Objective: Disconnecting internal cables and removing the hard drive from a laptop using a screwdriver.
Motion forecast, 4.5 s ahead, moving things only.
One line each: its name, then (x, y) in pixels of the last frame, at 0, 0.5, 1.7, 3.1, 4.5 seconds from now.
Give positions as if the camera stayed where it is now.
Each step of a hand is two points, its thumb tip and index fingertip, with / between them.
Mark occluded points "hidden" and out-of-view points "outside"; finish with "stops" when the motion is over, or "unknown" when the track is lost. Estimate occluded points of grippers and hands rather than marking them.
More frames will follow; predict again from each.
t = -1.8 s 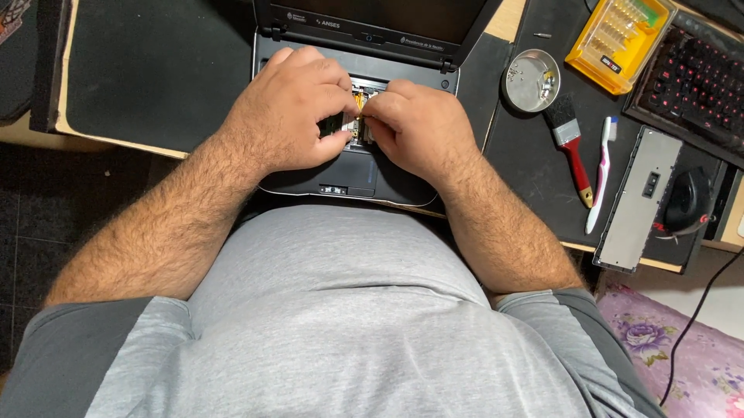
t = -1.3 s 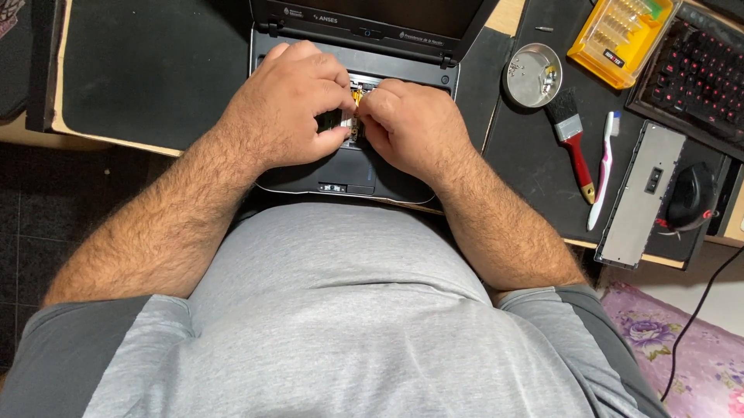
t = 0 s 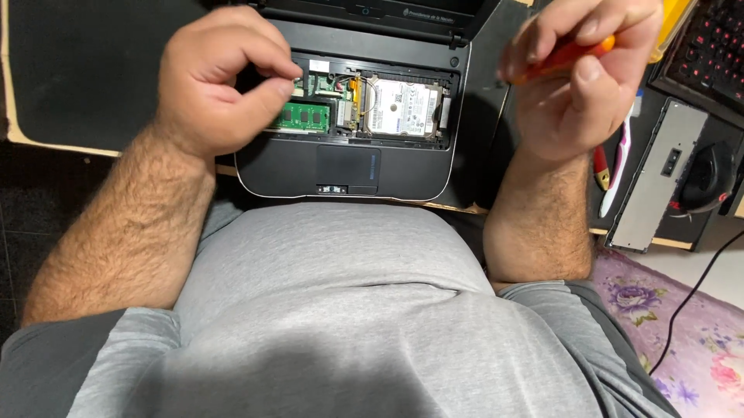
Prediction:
orange-handled screwdriver: (560, 59) (413, 111) (463, 104) (408, 126) (429, 118)
small silver circuit module: (345, 114) (345, 114) hidden hidden (380, 91)
left hand: (295, 75)/(293, 74) (340, 136)/(346, 97) (380, 127)/(394, 114) (387, 113)/(392, 123) (380, 104)/(378, 94)
right hand: (568, 60)/(580, 36) (410, 108)/(429, 92) (477, 100)/(503, 85) (389, 113)/(395, 114) (393, 101)/(394, 103)

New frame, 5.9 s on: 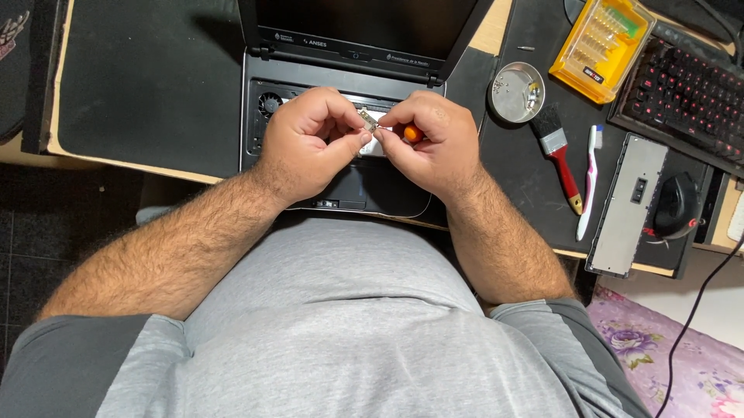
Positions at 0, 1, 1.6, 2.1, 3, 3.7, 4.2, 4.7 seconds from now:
small silver circuit module: (367, 120) (378, 134) stops
left hand: (365, 129)/(362, 122) (368, 133)/(373, 136) (377, 141)/(374, 130) (377, 136)/(373, 119) (374, 139)/(370, 117) (374, 144)/(372, 122) stops
right hand: (378, 127)/(378, 121) (380, 132)/(380, 127) (382, 138)/(384, 137) (380, 139)/(384, 136) (375, 145)/(380, 144) (373, 151)/(381, 143) (367, 150)/(375, 121) (370, 146)/(375, 120)

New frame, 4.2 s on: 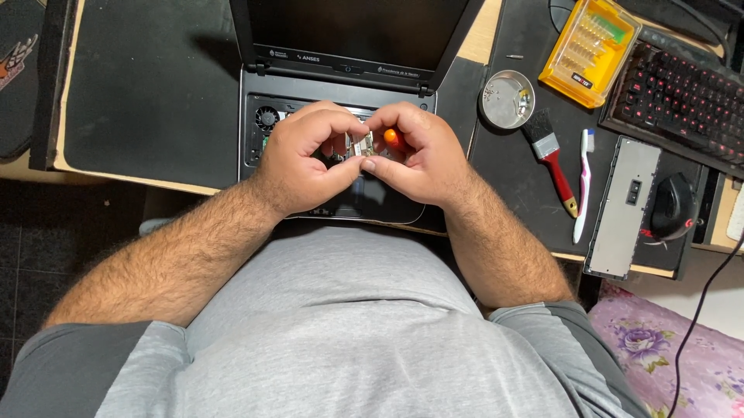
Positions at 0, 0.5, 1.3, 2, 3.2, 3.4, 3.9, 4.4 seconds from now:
orange-handled screwdriver: (392, 137) (399, 138) (403, 142) (441, 111) (476, 87) (549, 83) (600, 96) (648, 173)
small silver circuit module: (362, 144) (366, 145) (371, 146) (403, 112) (439, 81) (515, 67) (568, 74) (621, 148)
left hand: (367, 154)/(365, 132) (366, 154)/(365, 133) (366, 157)/(369, 137) (366, 162)/(368, 133) (364, 164)/(367, 148) stops
right hand: (361, 159)/(367, 131) (364, 155)/(367, 129) (370, 155)/(372, 132) (406, 125)/(411, 100) (446, 96)/(450, 70) (514, 82)/(527, 57) (568, 91)/(584, 65) (618, 161)/(637, 142)

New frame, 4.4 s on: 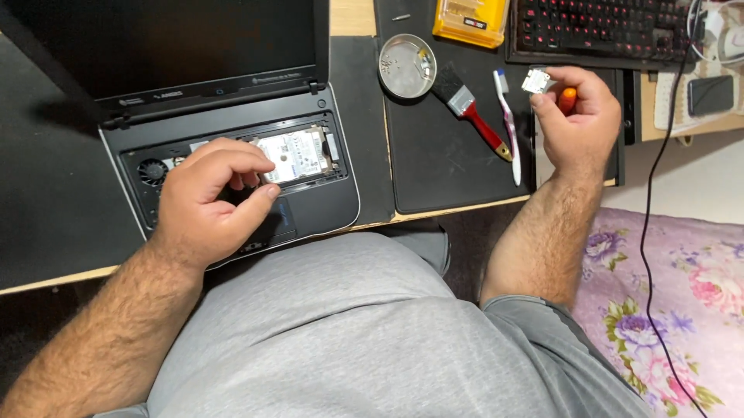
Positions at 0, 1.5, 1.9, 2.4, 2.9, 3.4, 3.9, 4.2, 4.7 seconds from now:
orange-handled screwdriver: (566, 100) (632, 136) (586, 103) (577, 98) (597, 108) (401, 156) (342, 142) (353, 138) (292, 173)
small silver circuit module: (536, 81) (607, 109) (564, 86) (551, 86) stops
left hand: (275, 184)/(273, 171) (110, 201)/(104, 202) (122, 196)/(116, 198) (142, 192)/(133, 192) (147, 190)/(141, 185) (145, 190)/(142, 174) (150, 192)/(147, 176) (154, 196)/(148, 182) (155, 196)/(149, 181)
right hand: (537, 95)/(549, 72) (600, 123)/(619, 107) (560, 95)/(571, 86) (543, 95)/(561, 93) (568, 103)/(581, 85) (387, 162)/(383, 154) (336, 144)/(354, 148) (335, 140)/(348, 144) (278, 180)/(286, 174)

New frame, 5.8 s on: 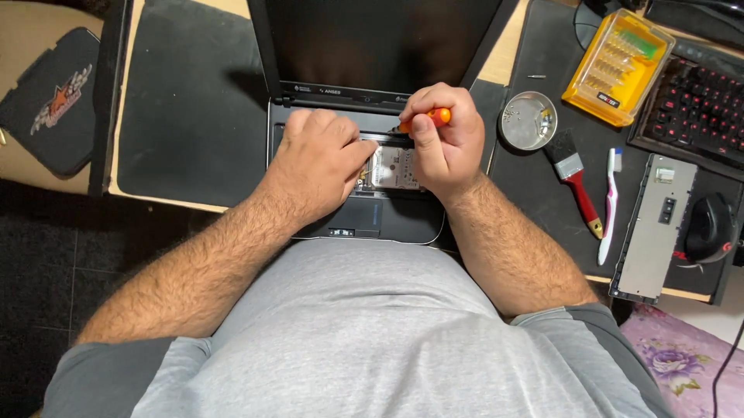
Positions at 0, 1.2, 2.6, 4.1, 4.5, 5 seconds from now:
orange-handled screwdriver: (421, 121) (384, 139) (397, 119) (375, 133) stops
left hand: (366, 162)/(365, 151) (358, 178)/(359, 162) (355, 170)/(364, 161) (346, 166)/(353, 144) (365, 149)/(372, 139) (376, 137)/(373, 136)
right hand: (418, 113)/(415, 111) (392, 126)/(393, 130) (387, 123)/(395, 101) (366, 128)/(358, 112) (372, 142)/(359, 115) (378, 138)/(354, 113)

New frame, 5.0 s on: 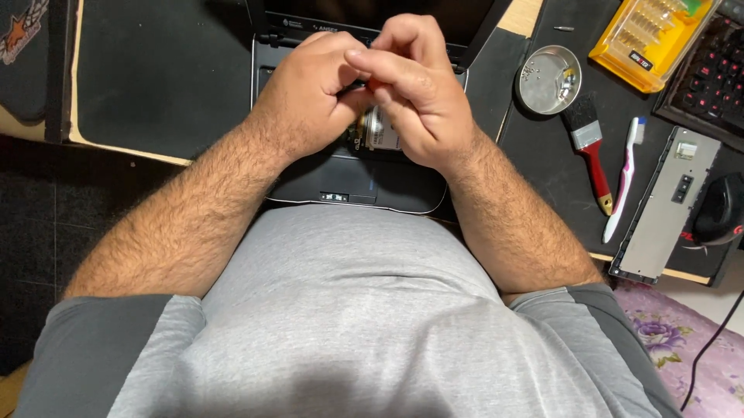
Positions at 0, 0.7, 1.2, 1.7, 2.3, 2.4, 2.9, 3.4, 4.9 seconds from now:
orange-handled screwdriver: (372, 85) (405, 117) hidden hidden (384, 72) (376, 80) (372, 84) (369, 88) (355, 86)
left hand: (377, 88)/(374, 86) (366, 97)/(362, 96) (356, 90)/(348, 95) (362, 104)/(364, 100) (368, 93)/(359, 87) (372, 87)/(369, 73) (373, 97)/(365, 84) (361, 95)/(372, 66) (336, 84)/(359, 74)
right hand: (380, 86)/(353, 53) (365, 104)/(351, 80) (354, 116)/(336, 89) (354, 121)/(338, 92) (363, 99)/(350, 79) (383, 90)/(358, 63) (367, 89)/(356, 67) (362, 94)/(360, 64) (369, 81)/(352, 63)

